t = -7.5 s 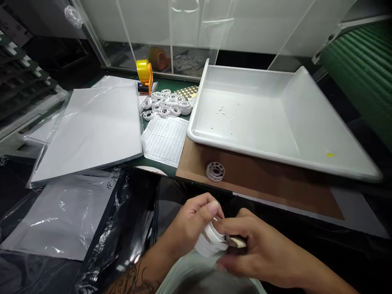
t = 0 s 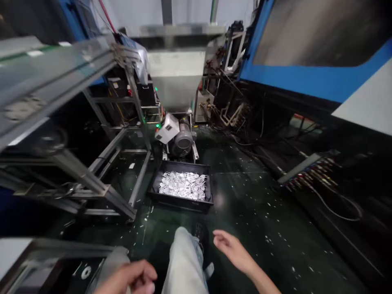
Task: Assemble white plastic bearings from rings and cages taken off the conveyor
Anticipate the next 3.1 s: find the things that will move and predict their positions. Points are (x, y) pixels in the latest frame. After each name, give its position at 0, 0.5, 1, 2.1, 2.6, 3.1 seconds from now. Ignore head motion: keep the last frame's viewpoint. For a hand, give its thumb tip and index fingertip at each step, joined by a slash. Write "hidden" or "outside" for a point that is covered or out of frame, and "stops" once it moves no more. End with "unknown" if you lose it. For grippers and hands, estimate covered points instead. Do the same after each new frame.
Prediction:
right hand: (208, 236)/(210, 235) (198, 192)/(200, 194) (196, 197)/(197, 199) (193, 199)/(194, 202) (190, 196)/(191, 198) (190, 194)/(191, 196)

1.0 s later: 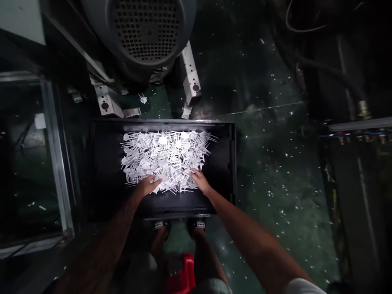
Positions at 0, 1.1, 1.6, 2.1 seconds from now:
right hand: (190, 172)/(192, 170) (186, 173)/(188, 173) (181, 174)/(182, 174) (182, 176)/(183, 175)

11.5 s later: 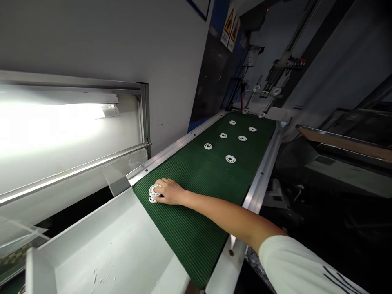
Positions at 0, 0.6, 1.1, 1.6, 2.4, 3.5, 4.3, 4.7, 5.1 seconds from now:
stack of white plastic bearing rings: (154, 194) (207, 142) (229, 149) (218, 195) outside outside outside outside outside
right hand: (156, 201)/(157, 194) (199, 150)/(200, 146) (222, 153)/(226, 152) (213, 205)/(207, 194) outside outside outside unknown

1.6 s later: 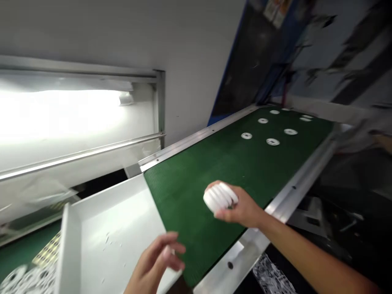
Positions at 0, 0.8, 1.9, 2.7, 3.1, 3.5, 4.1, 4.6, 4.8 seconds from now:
stack of white plastic bearing rings: (220, 198) outside outside outside outside outside outside outside outside
right hand: (211, 207)/(209, 193) outside outside outside unknown

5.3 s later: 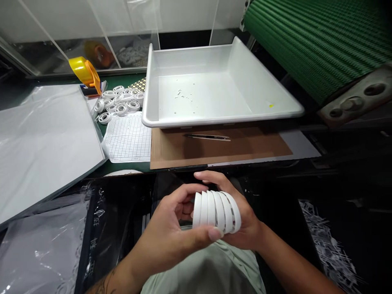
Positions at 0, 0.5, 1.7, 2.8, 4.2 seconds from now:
stack of white plastic bearing rings: (216, 212) (211, 213) (207, 214) (200, 215) (200, 211)
left hand: (224, 232)/(208, 192) (217, 227)/(203, 193) (220, 231)/(207, 195) (219, 233)/(203, 194) (225, 238)/(202, 185)
right hand: (201, 227)/(198, 178) (196, 227)/(195, 182) (196, 220)/(191, 186) (198, 217)/(195, 183) (192, 235)/(188, 193)

